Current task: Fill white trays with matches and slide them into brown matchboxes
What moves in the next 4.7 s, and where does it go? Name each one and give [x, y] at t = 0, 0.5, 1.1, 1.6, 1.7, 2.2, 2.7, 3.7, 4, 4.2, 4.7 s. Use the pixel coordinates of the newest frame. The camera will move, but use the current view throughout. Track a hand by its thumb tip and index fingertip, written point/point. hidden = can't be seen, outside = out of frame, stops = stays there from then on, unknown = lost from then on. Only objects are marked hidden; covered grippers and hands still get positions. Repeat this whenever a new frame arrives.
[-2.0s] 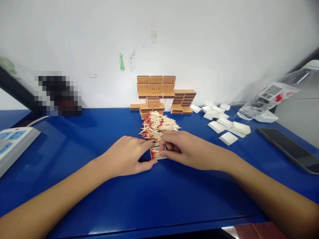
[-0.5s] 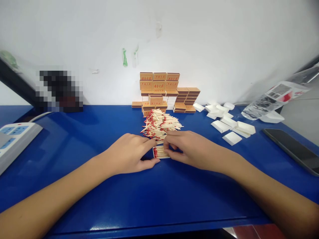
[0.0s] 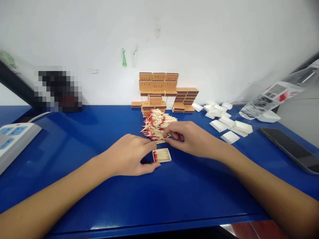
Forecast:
small bunch of red-tipped matches: [161, 141] [159, 143] [165, 144] [167, 147] [167, 147] [167, 145] [161, 153] hidden hidden hidden hidden
left hand: [157, 163]/[152, 154] [156, 169]/[145, 161] [156, 163]/[148, 155] [156, 162]/[147, 154] [156, 162]/[147, 155] [156, 163]/[147, 155] [157, 162]/[147, 155] [157, 161]/[147, 155] [158, 161]/[147, 155] [158, 162]/[148, 154] [157, 162]/[149, 154]
right hand: [167, 140]/[166, 142] [163, 143]/[163, 143] [170, 144]/[174, 145] [169, 144]/[175, 147] [169, 147]/[175, 147] [170, 145]/[177, 149] [165, 155]/[168, 157] [162, 156]/[165, 160] [163, 154]/[165, 158] [164, 155]/[166, 157] [163, 151]/[166, 152]

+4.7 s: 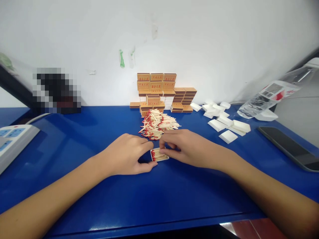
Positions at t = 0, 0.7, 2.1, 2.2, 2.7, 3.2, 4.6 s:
white matchbox tray: [159, 155] [159, 155] [162, 147] [162, 147] [162, 147] [162, 147] [168, 133]
brown matchbox sleeve: [177, 106] [177, 106] [178, 106] [178, 105] [157, 130] [149, 123] [150, 132]
left hand: [156, 162]/[148, 154] [156, 161]/[148, 154] [158, 154]/[153, 140] [158, 153]/[152, 139] [155, 140]/[154, 124] [148, 130]/[146, 117] [148, 138]/[149, 125]
right hand: [162, 152]/[165, 153] [165, 152]/[164, 155] [177, 105]/[187, 110] [176, 103]/[187, 108] [161, 128]/[170, 135] [174, 138]/[173, 140] [174, 139]/[170, 130]

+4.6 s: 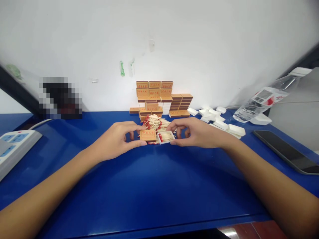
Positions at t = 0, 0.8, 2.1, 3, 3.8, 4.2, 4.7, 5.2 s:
white matchbox tray: [166, 137] [164, 130] [161, 124] hidden hidden hidden hidden hidden
brown matchbox sleeve: [148, 136] [146, 130] [147, 125] [132, 112] [125, 110] stops
white matchbox tray: [213, 129] [213, 129] [213, 129] [213, 129] [213, 129] [213, 129] [211, 131] [173, 143]
left hand: [147, 143]/[148, 130] [143, 137]/[144, 124] [144, 133]/[144, 120] [132, 117]/[127, 108] [124, 111]/[120, 108] [137, 129]/[134, 131] [138, 134]/[135, 132] [150, 149]/[145, 145]
right hand: [171, 143]/[168, 134] [170, 134]/[165, 125] [162, 129]/[160, 120] [164, 125]/[160, 115] [168, 126]/[166, 128] [201, 108]/[203, 112] [206, 132]/[213, 132] [179, 146]/[178, 142]

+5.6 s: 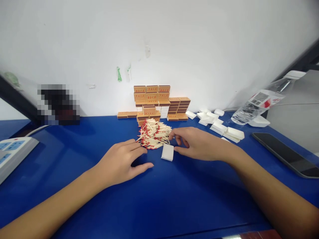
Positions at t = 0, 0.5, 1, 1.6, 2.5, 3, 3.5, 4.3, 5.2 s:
white matchbox tray: [168, 153] [153, 158] [152, 160] [153, 163] [153, 163] [153, 163] [152, 163] [152, 165] [152, 166]
small bunch of red-tipped matches: hidden hidden [155, 148] [158, 150] [163, 152] [162, 151] [152, 161] [152, 165] [153, 166]
left hand: [152, 164]/[147, 155] [152, 167]/[145, 156] [149, 166]/[146, 159] [150, 170]/[146, 162] [150, 169]/[146, 162] [150, 170]/[146, 163] [151, 170]/[146, 163] [153, 171]/[145, 164] [153, 173]/[146, 165]
right hand: [175, 148]/[173, 145] [164, 160]/[165, 164] [161, 150]/[163, 149] [160, 152]/[164, 148] [164, 152]/[168, 153] [164, 151]/[169, 153] [155, 161]/[159, 163] [154, 164]/[157, 166] [151, 167]/[153, 167]

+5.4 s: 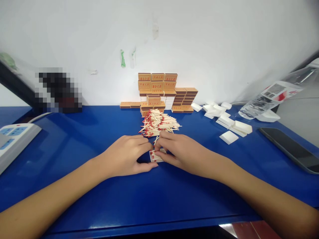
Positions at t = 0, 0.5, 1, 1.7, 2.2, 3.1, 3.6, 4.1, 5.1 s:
right hand: [156, 154]/[159, 154] [156, 154]/[157, 154] [163, 146]/[165, 148] [162, 150]/[164, 153] [163, 140]/[165, 142] [165, 148]/[165, 149] [162, 153]/[164, 156] [168, 140]/[168, 143] [163, 148]/[163, 150]

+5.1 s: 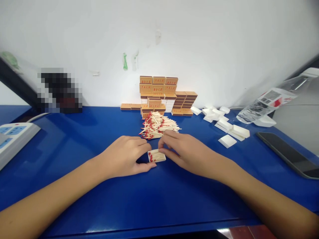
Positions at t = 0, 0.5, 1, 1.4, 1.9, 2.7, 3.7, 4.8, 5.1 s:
right hand: [162, 150]/[163, 152] [162, 154]/[163, 157] [171, 136]/[176, 135] [163, 137]/[162, 136] [161, 140]/[163, 141] [170, 140]/[172, 142] [159, 157]/[161, 158] [166, 145]/[166, 144] [165, 145]/[168, 147]

